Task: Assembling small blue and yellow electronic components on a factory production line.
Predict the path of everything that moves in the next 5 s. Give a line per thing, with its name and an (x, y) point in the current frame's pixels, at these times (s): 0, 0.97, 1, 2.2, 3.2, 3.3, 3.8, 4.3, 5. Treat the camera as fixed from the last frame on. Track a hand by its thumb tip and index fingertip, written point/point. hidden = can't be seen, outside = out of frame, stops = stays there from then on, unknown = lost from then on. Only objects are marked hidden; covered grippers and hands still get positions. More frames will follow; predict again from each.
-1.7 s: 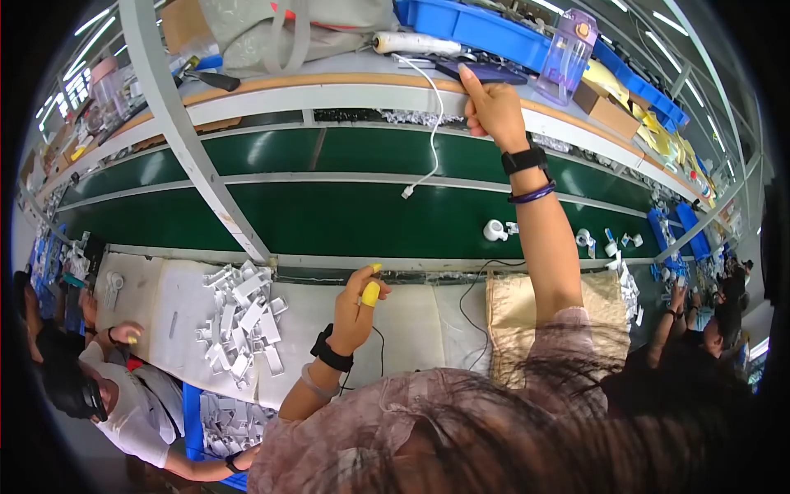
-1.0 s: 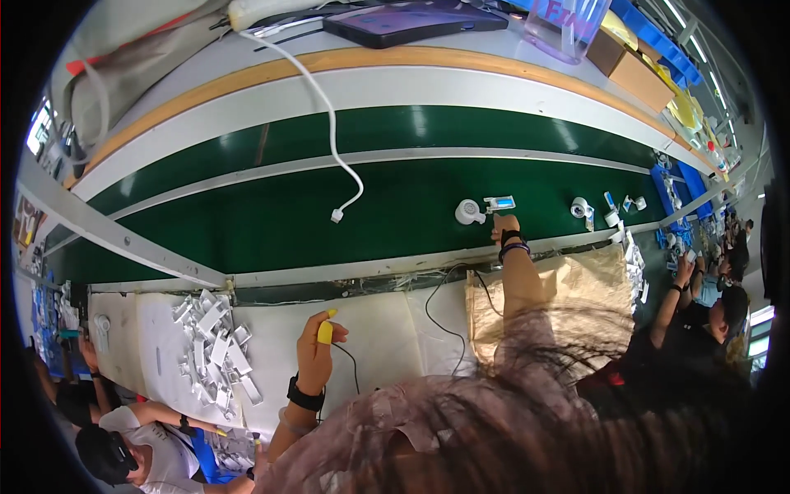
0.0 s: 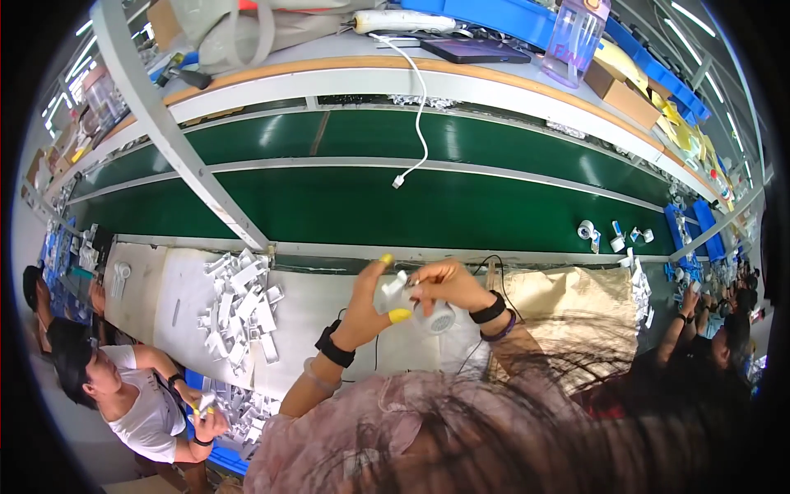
white mini fan with blue battery: (417, 304) (414, 312) (414, 313) (423, 327) (419, 321) (417, 312) (407, 235) (357, 218) (357, 218)
white mini fan with blue battery: (589, 233) (589, 233) (589, 233) (589, 233) (589, 233) (589, 233) (589, 233) (557, 232) (407, 271)
left hand: (403, 306)/(387, 262) (398, 308)/(409, 297) (398, 308)/(409, 296) (420, 342)/(427, 311) (410, 313)/(425, 312) (406, 297)/(423, 297) (392, 216)/(404, 226) (329, 250)/(327, 239) (396, 297)/(387, 268)
right hand: (414, 290)/(407, 286) (431, 320)/(433, 316) (430, 321)/(432, 316) (434, 331)/(436, 325) (439, 315)/(441, 305) (458, 298)/(462, 284) (553, 242)/(558, 238) (549, 235)/(564, 228) (421, 289)/(406, 260)

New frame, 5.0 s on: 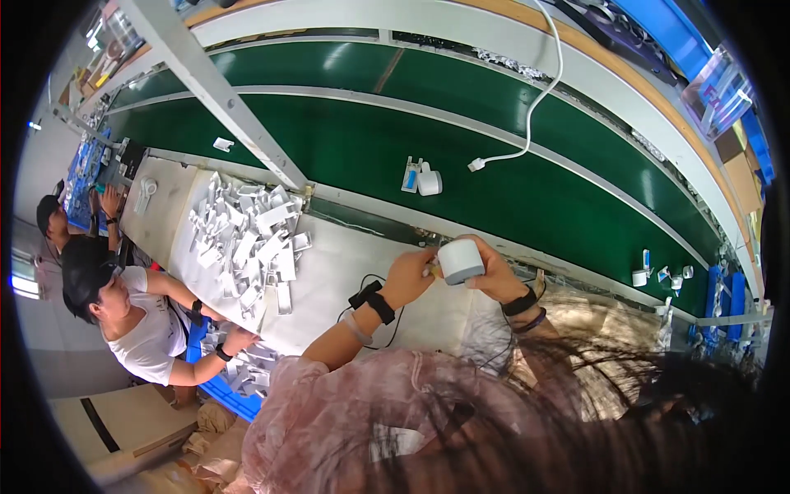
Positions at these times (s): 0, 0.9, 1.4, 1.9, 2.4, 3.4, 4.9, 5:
white mini fan with blue battery: (456, 262) (418, 345) (424, 325) (447, 338) (458, 347) (461, 347) (428, 172) (428, 172)
left hand: (432, 274)/(431, 241) (404, 351)/(418, 334) (431, 315)/(441, 300) (439, 332)/(453, 314) (440, 348)/(457, 332) (449, 349)/(458, 336) (366, 190)/(362, 182) (364, 194)/(361, 185)
right hand: (464, 282)/(455, 242) (430, 355)/(425, 351) (455, 337)/(455, 334) (459, 346)/(462, 345) (463, 349)/(465, 348) (464, 348)/(467, 346) (615, 258)/(616, 268) (614, 257)/(614, 267)

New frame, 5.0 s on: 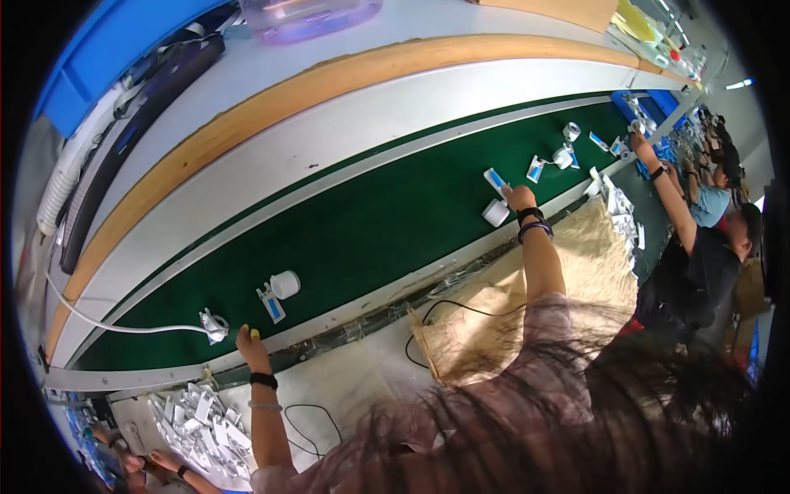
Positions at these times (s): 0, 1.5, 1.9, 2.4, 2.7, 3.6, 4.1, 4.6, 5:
white mini fan with blue battery: (496, 200) (333, 407) (349, 416) (357, 426) (363, 424) (372, 419) (365, 413) (325, 301) (289, 287)
left hand: (250, 335)/(243, 328) (328, 442)/(328, 425) (326, 433)/(340, 419) (339, 450)/(343, 435) (346, 455)/(347, 438) (351, 454)/(349, 440) (344, 413)/(355, 404) (303, 283)/(314, 281) (270, 292)/(278, 291)
right hand: (498, 189)/(507, 195) (369, 429)/(362, 429) (362, 435)/(359, 433) (360, 448)/(356, 450) (362, 448)/(359, 451) (368, 443)/(364, 444) (369, 418)/(365, 414) (503, 231)/(502, 229) (504, 186)/(513, 168)

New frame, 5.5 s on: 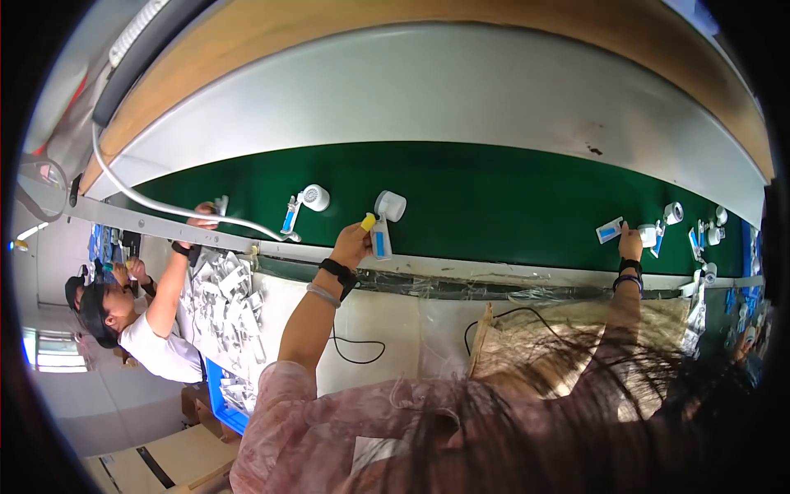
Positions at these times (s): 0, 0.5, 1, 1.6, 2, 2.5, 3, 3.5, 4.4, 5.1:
white mini fan with blue battery: (385, 220) (385, 223) (405, 230) (414, 236) (404, 232) (393, 228) (386, 245) (389, 292) stops
white mini fan with blue battery: (630, 232) (608, 233) (473, 294) (305, 348) (354, 361) (375, 375) (404, 321) (385, 304) stops
left hand: (367, 217)/(374, 223) (370, 221)/(378, 222) (400, 237)/(398, 236) (404, 227)/(405, 235) (383, 220)/(389, 227) (370, 215)/(377, 221) (367, 226)/(377, 230) (371, 271)/(382, 270) (369, 266)/(384, 264) (366, 266)/(381, 262)
right hand: (623, 220)/(625, 230) (620, 216)/(621, 212) (572, 254)/(570, 243) (424, 354)/(423, 339) (398, 360)/(395, 346) (395, 369)/(393, 355) (429, 288)/(427, 280) (436, 270)/(413, 269) (439, 276)/(412, 272) (437, 277)/(411, 270)

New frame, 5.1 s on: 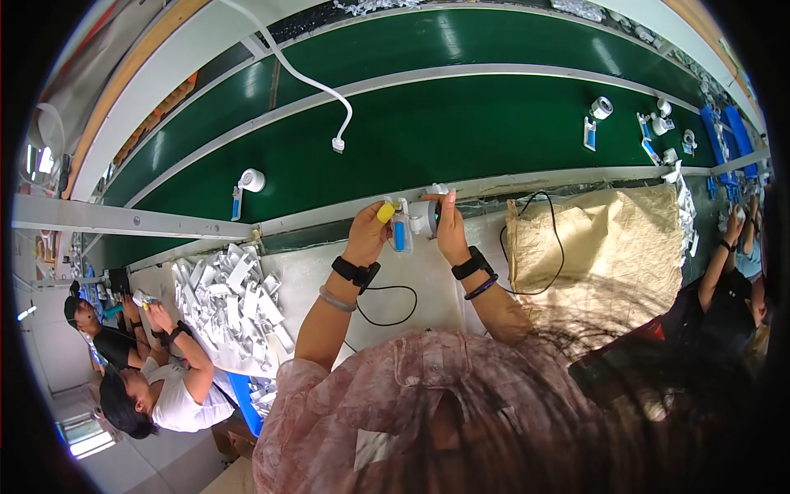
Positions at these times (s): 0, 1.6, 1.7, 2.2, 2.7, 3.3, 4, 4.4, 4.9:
white mini fan with blue battery: (411, 224) (319, 202) stops
white mini fan with blue battery: (437, 196) (429, 281) (429, 282) (423, 311) (428, 313) (438, 321) (432, 328) (436, 325) (428, 296)
left hand: (384, 206)/(394, 202) (408, 265)/(411, 251) (406, 265)/(410, 252) (421, 296)/(437, 288) (417, 314)/(436, 299) (420, 330)/(439, 317) (435, 341)/(438, 318) (433, 334)/(438, 314) (424, 285)/(432, 281)
right hand: (451, 195)/(423, 202) (438, 284)/(435, 264) (438, 287)/(434, 269) (451, 305)/(455, 300) (445, 321)/(445, 321) (448, 324)/(447, 325) (449, 322)/(450, 322) (450, 322)/(448, 321) (443, 296)/(441, 292)

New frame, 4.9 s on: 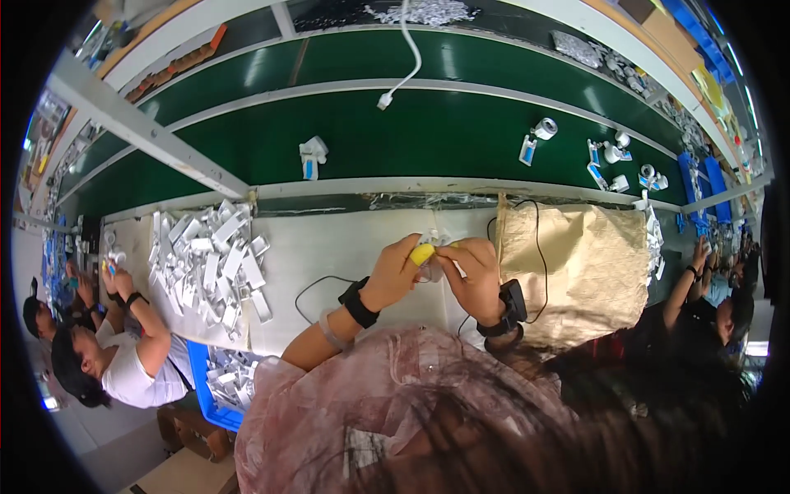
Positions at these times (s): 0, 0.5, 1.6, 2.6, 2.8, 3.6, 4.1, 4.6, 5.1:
white mini fan with blue battery: (431, 257) (387, 153) (342, 157) stops
white mini fan with blue battery: (538, 137) (538, 137) (470, 248) (449, 274) (456, 269) (457, 252) stops
left hand: (426, 250)/(432, 248) (373, 141)/(379, 144) (421, 240)/(424, 225) (421, 247)/(426, 246) (434, 246)/(437, 237) (446, 268)/(455, 247) (449, 271)/(455, 248) (460, 273)/(456, 246) (461, 267)/(460, 247)
right hand: (444, 259)/(444, 252) (542, 153)/(538, 141) (433, 231)/(437, 227) (459, 260)/(464, 258) (468, 265)/(474, 263) (461, 263)/(464, 258) stops

